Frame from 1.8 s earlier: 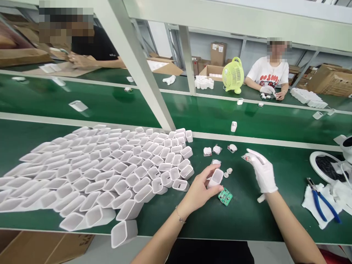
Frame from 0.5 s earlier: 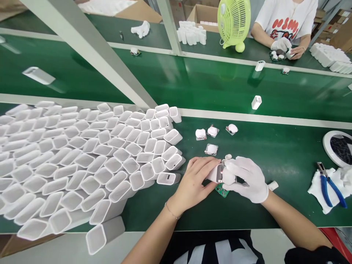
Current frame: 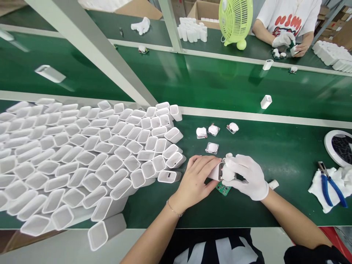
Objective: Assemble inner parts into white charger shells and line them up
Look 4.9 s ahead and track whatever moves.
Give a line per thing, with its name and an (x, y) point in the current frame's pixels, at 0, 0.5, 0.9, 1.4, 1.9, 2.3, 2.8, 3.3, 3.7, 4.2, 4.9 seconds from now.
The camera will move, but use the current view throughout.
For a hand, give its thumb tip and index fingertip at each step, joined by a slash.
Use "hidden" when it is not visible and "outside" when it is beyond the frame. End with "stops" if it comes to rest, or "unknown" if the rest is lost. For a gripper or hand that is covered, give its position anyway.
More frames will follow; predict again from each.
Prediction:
white charger shell: (216, 172) (215, 174) (216, 174) (223, 178) (229, 179) (233, 177) (233, 185) (228, 182) (197, 177) (225, 150) (262, 135)
left hand: (214, 174)/(222, 162) (215, 174)/(221, 162) (214, 175)/(223, 163) (226, 181)/(229, 166) (227, 181)/(231, 166) (228, 181)/(235, 170) (229, 183)/(234, 169) (228, 184)/(227, 164) (183, 147)/(202, 145) (204, 122)/(219, 123) (240, 106)/(242, 94)
right hand: (224, 177)/(232, 179) (224, 177)/(229, 179) (223, 177)/(228, 177) (225, 176)/(217, 157) (225, 176)/(218, 158) (226, 178)/(224, 166) (225, 178)/(217, 159) (242, 158)/(237, 143) (248, 148)/(243, 143) (246, 149)/(240, 146) (262, 141)/(255, 139)

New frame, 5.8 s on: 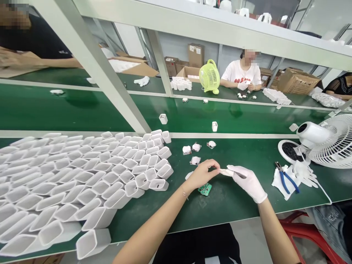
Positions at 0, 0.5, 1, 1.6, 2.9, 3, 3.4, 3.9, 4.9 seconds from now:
unrolled white finger cot: (226, 172) (219, 168) hidden hidden (221, 164) (219, 160) (215, 157) (219, 161) (218, 156)
left hand: (219, 170)/(219, 173) (211, 165)/(210, 167) (228, 160)/(228, 163) (231, 164)/(228, 166) (220, 170)/(219, 170) (218, 167)/(219, 166) (215, 163)/(216, 166) (215, 164)/(217, 167) (218, 160)/(221, 162)
right hand: (232, 175)/(227, 169) (230, 150)/(224, 148) (228, 148)/(224, 143) (229, 149)/(231, 146) (221, 164)/(222, 166) (220, 163)/(222, 165) (218, 159)/(220, 161) (220, 160)/(220, 162) (221, 157)/(224, 162)

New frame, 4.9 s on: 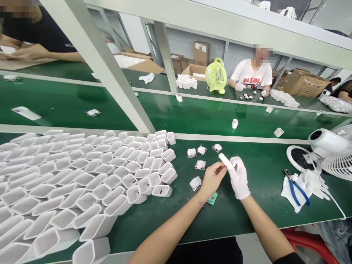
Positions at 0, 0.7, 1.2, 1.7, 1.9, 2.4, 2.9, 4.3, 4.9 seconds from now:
unrolled white finger cot: (226, 162) (230, 160) (226, 162) (224, 165) (222, 167) (252, 190) (247, 208) (183, 164) (183, 164)
left hand: (226, 166)/(229, 168) (225, 169)/(227, 172) (223, 169)/(224, 173) (226, 175)/(226, 180) (225, 175)/(225, 181) (247, 206)/(250, 207) (244, 221)/(244, 225) (202, 176)/(204, 174) (205, 175)/(206, 177)
right hand: (229, 164)/(233, 169) (219, 166)/(216, 162) (224, 166)/(216, 168) (227, 165)/(227, 170) (225, 167)/(223, 172) (254, 196)/(257, 209) unknown

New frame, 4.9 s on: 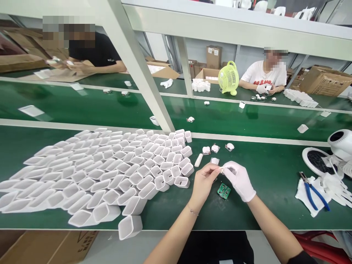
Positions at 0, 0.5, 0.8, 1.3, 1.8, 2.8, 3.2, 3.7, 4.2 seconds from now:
small white rubber finger cot: (222, 170) (221, 173) (225, 169) (228, 171) (232, 186) hidden hidden hidden hidden
small white rubber finger cot: (227, 164) (227, 164) (227, 164) (227, 164) (227, 164) (225, 200) (221, 201) (217, 202) (221, 189)
left hand: (220, 169)/(220, 172) (222, 172)/(219, 183) (221, 165)/(224, 172) (224, 170)/(228, 172) (218, 194)/(241, 189) (219, 197)/(217, 187) (216, 214)/(215, 197) (214, 204)/(207, 189) (213, 190)/(208, 187)
right hand: (222, 169)/(221, 172) (223, 174)/(223, 180) (226, 175)/(223, 164) (223, 174)/(217, 168) (225, 192)/(213, 190) (218, 199)/(217, 200) (215, 224)/(215, 219) (213, 203)/(208, 202) (225, 193)/(222, 193)

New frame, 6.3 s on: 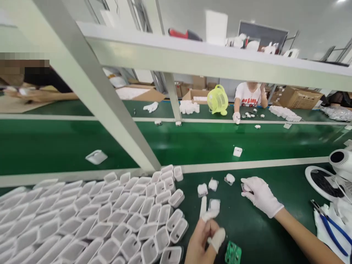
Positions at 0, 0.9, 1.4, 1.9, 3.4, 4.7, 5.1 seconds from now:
white charger shell: (172, 255) (172, 255) (172, 255) (172, 255) (172, 255) (172, 255) outside
white-topped charger circuit module: (246, 188) hidden hidden (247, 196) (247, 196) (245, 189) (249, 186)
right hand: (245, 188)/(243, 178) (228, 250)/(227, 228) (237, 243)/(232, 222) (232, 251)/(227, 244) outside/(222, 249) (246, 187)/(242, 182) (251, 184)/(246, 181)

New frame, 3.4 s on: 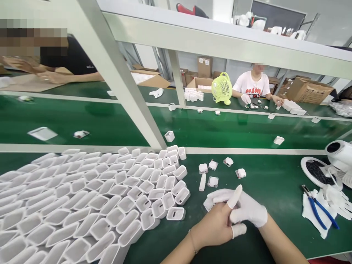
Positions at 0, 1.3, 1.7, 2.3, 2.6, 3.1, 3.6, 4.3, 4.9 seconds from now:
white charger shell: (175, 213) (175, 213) (167, 231) (190, 217) (220, 185) (219, 183) (221, 187) (222, 189) (229, 192)
white-topped charger circuit module: (241, 173) (240, 170) (244, 167) (233, 175) (239, 173) (239, 180) (232, 187) (231, 189) (233, 191)
right hand: (229, 223)/(215, 206) (241, 167)/(238, 163) (246, 164)/(241, 162) (237, 174)/(232, 170) (241, 173)/(237, 166) (238, 188)/(240, 174) (233, 196)/(237, 178) (232, 197)/(233, 181) (229, 190)/(221, 176)

